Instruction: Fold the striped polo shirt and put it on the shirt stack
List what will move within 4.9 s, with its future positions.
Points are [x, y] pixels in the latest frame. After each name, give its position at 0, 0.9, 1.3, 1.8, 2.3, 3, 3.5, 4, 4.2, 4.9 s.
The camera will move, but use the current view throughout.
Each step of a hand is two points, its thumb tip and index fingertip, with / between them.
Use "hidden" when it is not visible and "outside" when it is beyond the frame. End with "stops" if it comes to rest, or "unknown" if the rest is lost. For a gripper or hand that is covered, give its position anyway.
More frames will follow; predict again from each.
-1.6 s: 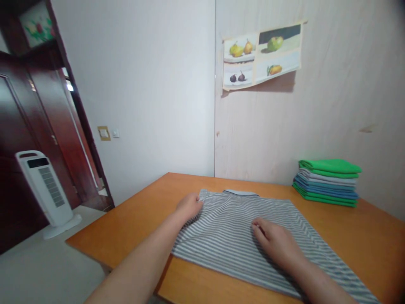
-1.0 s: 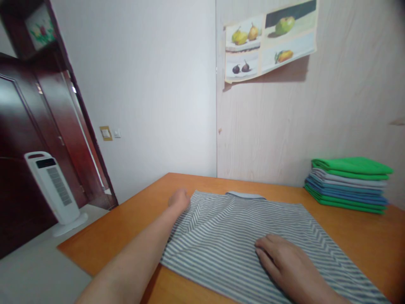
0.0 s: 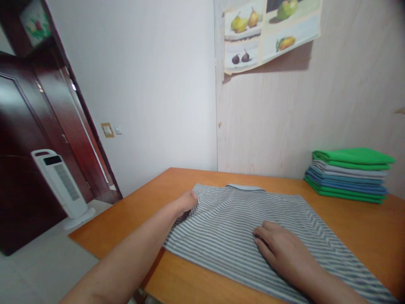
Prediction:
left hand: [198, 205]/[196, 204] [189, 210]/[184, 219] [184, 217]/[178, 221] [175, 226]/[174, 220] [179, 225]/[182, 219] [205, 235]/[203, 236] [215, 222]/[211, 225] [215, 225]/[211, 209] [215, 226]/[210, 209] [200, 225]/[198, 214]
right hand: [258, 239]/[259, 246] [258, 239]/[256, 241] [258, 239]/[255, 239] [258, 238]/[257, 241] [254, 259]/[252, 259] [255, 266]/[253, 264] [268, 247]/[267, 251] [284, 234]/[289, 220] [284, 231]/[289, 218] [302, 248]/[307, 232]

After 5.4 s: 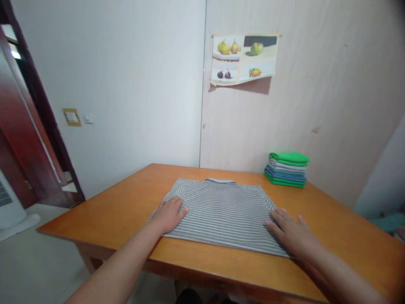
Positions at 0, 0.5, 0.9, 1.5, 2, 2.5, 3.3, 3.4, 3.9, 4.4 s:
left hand: [188, 209]/[185, 202] [186, 210]/[182, 202] [195, 191]/[194, 188] [200, 191]/[193, 187] [202, 193]/[196, 187] [202, 194]/[196, 188] [211, 188]/[208, 183] [216, 186]/[212, 180] unknown
right hand: [268, 223]/[269, 214] [249, 209]/[254, 201] unknown

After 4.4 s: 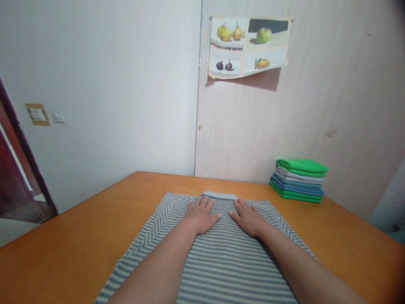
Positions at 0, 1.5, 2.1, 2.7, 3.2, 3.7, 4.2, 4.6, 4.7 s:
grey striped polo shirt: [219, 245] [222, 245] [222, 245] [223, 257] [225, 254] [225, 255] [226, 256] [225, 242] [224, 237]
right hand: [230, 212]/[235, 201] [338, 293]/outside unknown

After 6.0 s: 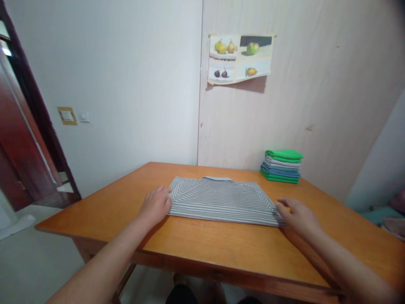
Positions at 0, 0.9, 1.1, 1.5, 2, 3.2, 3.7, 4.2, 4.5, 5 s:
left hand: [172, 197]/[173, 194] [192, 210]/[187, 201] [182, 209]/[184, 201] [161, 215]/[168, 210] [160, 210]/[161, 214] [181, 175]/[177, 178] [176, 179]/[174, 178] [178, 179]/[174, 181] [177, 180]/[173, 180] [189, 182]/[186, 183]
right hand: [275, 204]/[274, 202] [259, 220]/[258, 208] [273, 221]/[269, 211] [284, 227]/[277, 219] [291, 222]/[291, 230] [256, 183]/[259, 189] [259, 184]/[260, 187] [255, 183]/[262, 187] [259, 186]/[262, 186] [243, 191]/[245, 187]

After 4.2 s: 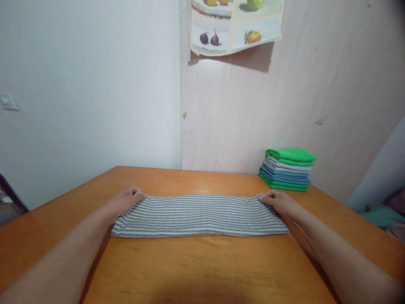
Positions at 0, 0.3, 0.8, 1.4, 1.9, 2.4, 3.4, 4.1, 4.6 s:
grey striped polo shirt: [202, 215] [204, 214] [206, 216] [207, 229] [211, 269] [210, 273] stops
left hand: [148, 196]/[144, 198] [146, 198]/[142, 197] [165, 201]/[161, 200] [163, 218]/[158, 204] [177, 246]/[177, 226] [216, 289]/[203, 235] unknown
right hand: [258, 197]/[266, 202] [261, 199]/[265, 200] [242, 208]/[242, 200] [248, 222]/[250, 207] [250, 251]/[249, 225] [221, 271]/[224, 234] [220, 290]/[222, 236] [259, 254]/[262, 229] [267, 248]/[272, 226]

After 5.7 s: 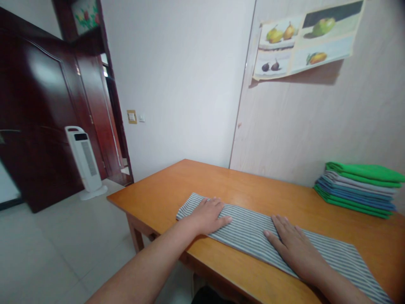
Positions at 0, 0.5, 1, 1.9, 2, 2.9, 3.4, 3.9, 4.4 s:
left hand: [232, 221]/[227, 208] [216, 217]/[212, 202] [211, 218]/[206, 200] [257, 243]/[251, 214] [258, 243]/[252, 213] unknown
right hand: [266, 236]/[272, 219] [267, 236]/[273, 220] [266, 235]/[272, 219] [265, 233]/[271, 218] [265, 233]/[269, 217] [298, 234]/[309, 225] [301, 241]/[308, 229] [302, 243]/[308, 230] [303, 244]/[307, 230]

